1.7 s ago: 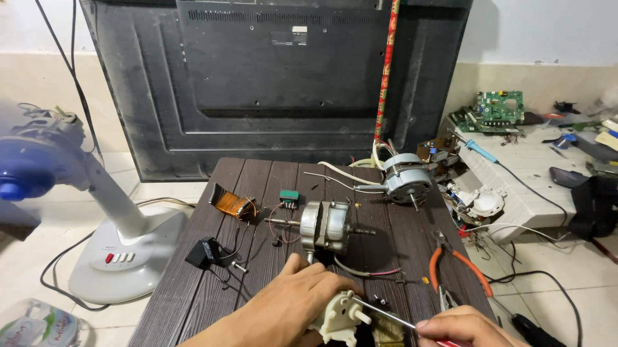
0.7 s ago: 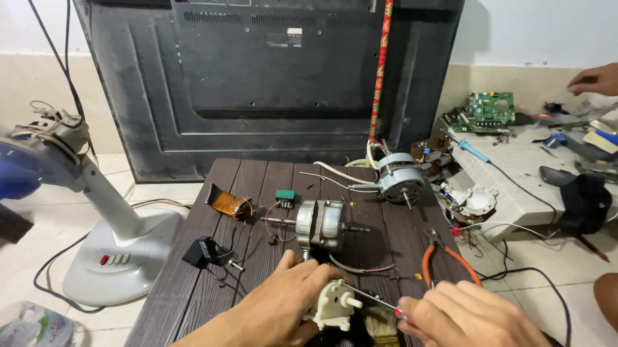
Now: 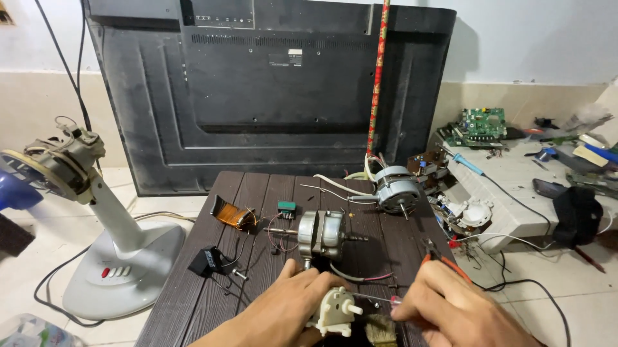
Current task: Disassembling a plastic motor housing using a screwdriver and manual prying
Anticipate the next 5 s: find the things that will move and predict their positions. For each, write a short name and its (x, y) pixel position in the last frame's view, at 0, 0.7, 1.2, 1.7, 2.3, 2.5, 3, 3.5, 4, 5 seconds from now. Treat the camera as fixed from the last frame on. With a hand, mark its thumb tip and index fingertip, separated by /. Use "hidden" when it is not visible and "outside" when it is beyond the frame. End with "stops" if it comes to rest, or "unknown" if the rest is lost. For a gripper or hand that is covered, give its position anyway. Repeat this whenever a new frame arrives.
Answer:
red-handled screwdriver: (392, 300) (393, 301) (400, 300) (401, 302) (431, 306) (447, 302) (384, 266) (364, 298) (374, 302) (414, 290)
cream plastic gearbox housing: (329, 311) (330, 310) (330, 309) (330, 311) (330, 315) (329, 315) (323, 310) (319, 314) (320, 308) (324, 298)
cream plastic cover with gear shaft: (342, 307) (342, 306) (342, 305) (342, 307) (343, 310) (342, 311) (337, 305) (338, 311) (346, 306) (379, 289)
left hand: (311, 328)/(342, 288) (318, 330)/(341, 291) (314, 331)/(341, 289) (315, 331)/(342, 287) (312, 337)/(344, 289) (314, 340)/(348, 293) (322, 323)/(346, 279) (325, 320)/(343, 281) (317, 317)/(338, 278) (328, 315)/(336, 266)
right hand: (429, 325)/(406, 320) (412, 320)/(411, 316) (390, 330)/(409, 272) (410, 317)/(409, 305) (440, 322)/(431, 299) (467, 308)/(439, 288) (385, 285)/(374, 265) (359, 307)/(365, 315) (369, 309)/(377, 315) (400, 294)/(398, 306)

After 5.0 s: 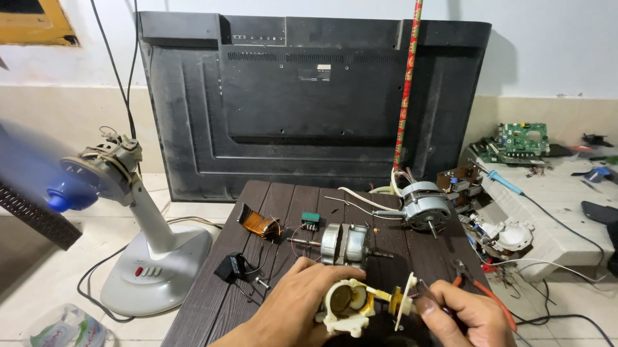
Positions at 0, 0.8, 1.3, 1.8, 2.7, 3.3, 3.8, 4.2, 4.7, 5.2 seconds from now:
red-handled screwdriver: (442, 307) (430, 296) (406, 320) (382, 343) (384, 324) (393, 327) (387, 326) (402, 325) hidden hidden
cream plastic gearbox housing: (348, 306) (306, 272) (289, 247) (310, 263) (338, 314) (342, 317) (345, 312) (343, 324) (345, 340) (347, 345)
cream plastic cover with gear shaft: (405, 302) (399, 303) (365, 334) outside outside outside outside hidden hidden hidden
left hand: (350, 323)/(360, 274) (289, 292)/(335, 252) (282, 253)/(309, 235) (322, 281)/(323, 245) (350, 311)/(348, 274) (353, 317)/(352, 278) (351, 311)/(353, 276) (352, 314)/(358, 282) (357, 334)/(378, 306) (357, 339)/(382, 312)
right hand: (426, 309)/(424, 322) (425, 310)/(417, 317) (384, 334)/(383, 338) outside/(376, 346) (386, 333)/(387, 323) (399, 340)/(385, 322) (402, 328)/(396, 313) (390, 328)/(381, 306) (377, 336)/(355, 310) (376, 334)/(366, 325)

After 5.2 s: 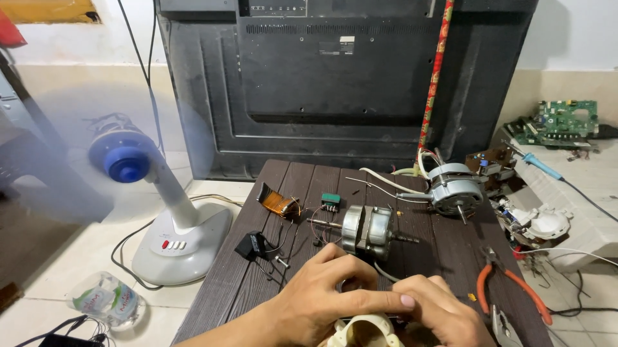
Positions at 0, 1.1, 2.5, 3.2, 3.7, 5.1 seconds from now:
red-handled screwdriver: hidden hidden hidden (425, 319) (422, 315) (396, 322)
cream plastic gearbox housing: (365, 334) (364, 337) (352, 331) (356, 330) (364, 323) (365, 302)
left hand: (376, 328)/(404, 302) (378, 335)/(404, 306) (363, 334)/(396, 300) (365, 339)/(396, 296) (365, 329)/(392, 281) (372, 318)/(379, 260)
right hand: (396, 322)/(386, 312) (406, 326)/(391, 317) (393, 346)/(389, 318) (399, 330)/(385, 311) (393, 328)/(394, 318) (488, 336)/(475, 316)

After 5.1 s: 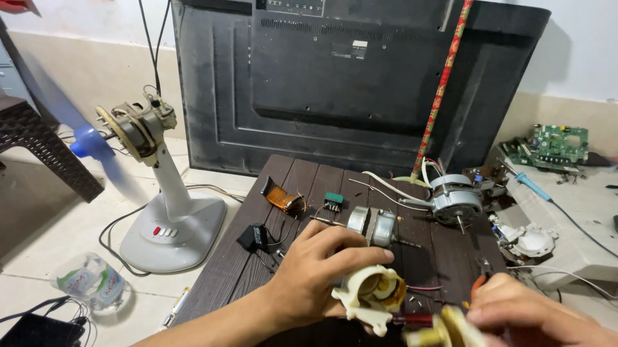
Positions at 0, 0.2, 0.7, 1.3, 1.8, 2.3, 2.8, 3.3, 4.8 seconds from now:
cream plastic gearbox housing: (371, 297) (372, 300) (376, 300) (372, 299) (372, 302) (373, 304) (363, 311) (360, 306) (356, 295)
cream plastic cover with gear shaft: (452, 331) (437, 306) (414, 296) (400, 294) (395, 299) (392, 307) (384, 312) (381, 308) (373, 298)
left hand: (375, 313)/(387, 257) (381, 326)/(391, 261) (377, 321)/(390, 262) (383, 332)/(379, 266) (382, 340)/(374, 275) (385, 333)/(398, 277) (387, 328)/(399, 289) (383, 331)/(393, 285) (377, 323)/(383, 281)
right hand: (483, 338)/(473, 318) (466, 332)/(453, 304) (431, 315)/(432, 302) (424, 318)/(418, 300) (414, 313)/(415, 303) (404, 325)/(407, 309) (402, 325)/(404, 310) (401, 321)/(403, 309) (399, 320)/(396, 302)

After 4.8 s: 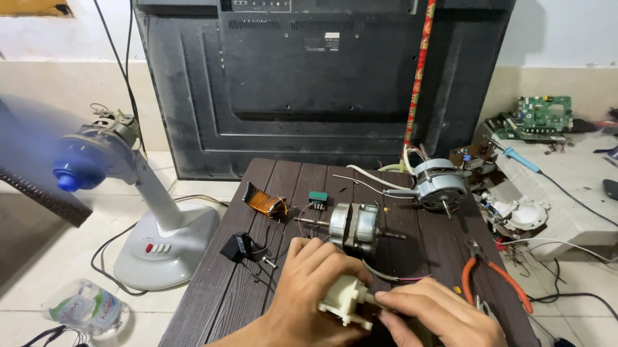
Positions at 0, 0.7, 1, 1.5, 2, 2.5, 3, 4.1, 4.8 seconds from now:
cream plastic gearbox housing: (340, 298) (345, 295) (349, 298) (352, 297) (353, 302) (368, 292) (361, 304) (369, 318) (358, 298)
cream plastic cover with gear shaft: (359, 298) (363, 296) (366, 298) (371, 294) (370, 298) (389, 286) hidden hidden (384, 294)
left hand: (365, 323)/(365, 281) (374, 329)/(367, 273) (375, 331)/(369, 280) outside/(379, 273) outside/(365, 260) (377, 328)/(375, 260) (376, 327)/(386, 272) (383, 342)/(390, 273) outside/(365, 267)
right hand: (388, 317)/(382, 300) (383, 306)/(389, 297) (392, 315)/(388, 301) (397, 309)/(394, 298) (392, 319)/(383, 309) (403, 315)/(391, 293) (394, 325)/(392, 316) (409, 339)/(396, 337) outside/(382, 288)

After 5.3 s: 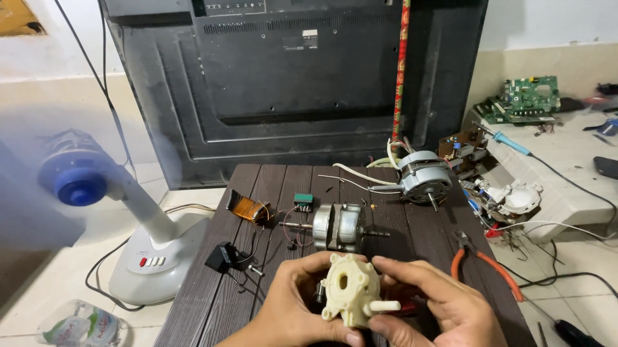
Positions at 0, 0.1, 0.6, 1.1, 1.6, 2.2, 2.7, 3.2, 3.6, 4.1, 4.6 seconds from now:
cream plastic gearbox housing: (349, 288) (349, 289) (344, 293) (334, 301) (338, 306) (337, 311) (341, 314) (342, 313) (339, 313) (339, 316) (339, 319)
left hand: (356, 345)/(364, 265) (356, 342)/(366, 265) (355, 344)/(362, 267) (330, 327)/(343, 276) (340, 343)/(348, 281) (339, 338)/(347, 285) (349, 333)/(351, 291) (352, 337)/(352, 289) (348, 337)/(348, 289) (345, 325)/(348, 290) (349, 327)/(350, 295)
right hand: (371, 331)/(375, 267) (372, 330)/(370, 269) (372, 331)/(368, 278) (382, 329)/(369, 304) (381, 330)/(378, 322) (376, 322)/(365, 307) (379, 334)/(372, 327) (375, 338)/(381, 331) (381, 329)/(375, 334) (373, 326)/(374, 324) (375, 342)/(375, 333)

